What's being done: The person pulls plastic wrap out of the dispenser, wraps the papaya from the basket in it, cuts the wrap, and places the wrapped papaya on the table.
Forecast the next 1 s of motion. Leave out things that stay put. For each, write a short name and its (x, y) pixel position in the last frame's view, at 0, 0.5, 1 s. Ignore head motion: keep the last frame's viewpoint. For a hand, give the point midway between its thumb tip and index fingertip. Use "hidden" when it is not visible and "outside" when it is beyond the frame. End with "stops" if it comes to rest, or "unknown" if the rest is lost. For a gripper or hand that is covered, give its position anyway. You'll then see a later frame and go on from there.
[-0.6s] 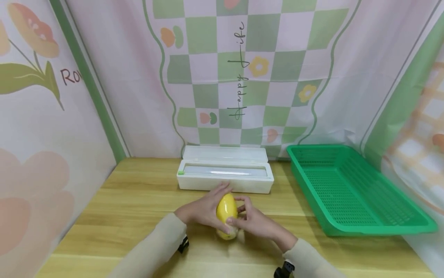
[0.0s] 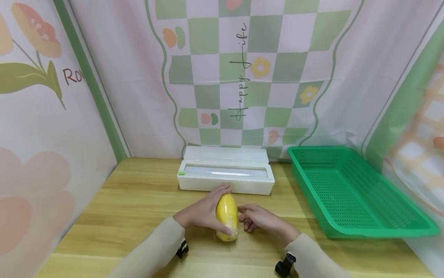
yellow papaya in plastic wrap: (227, 217) (231, 214) (232, 207)
right hand: (249, 212) (246, 215) (252, 202)

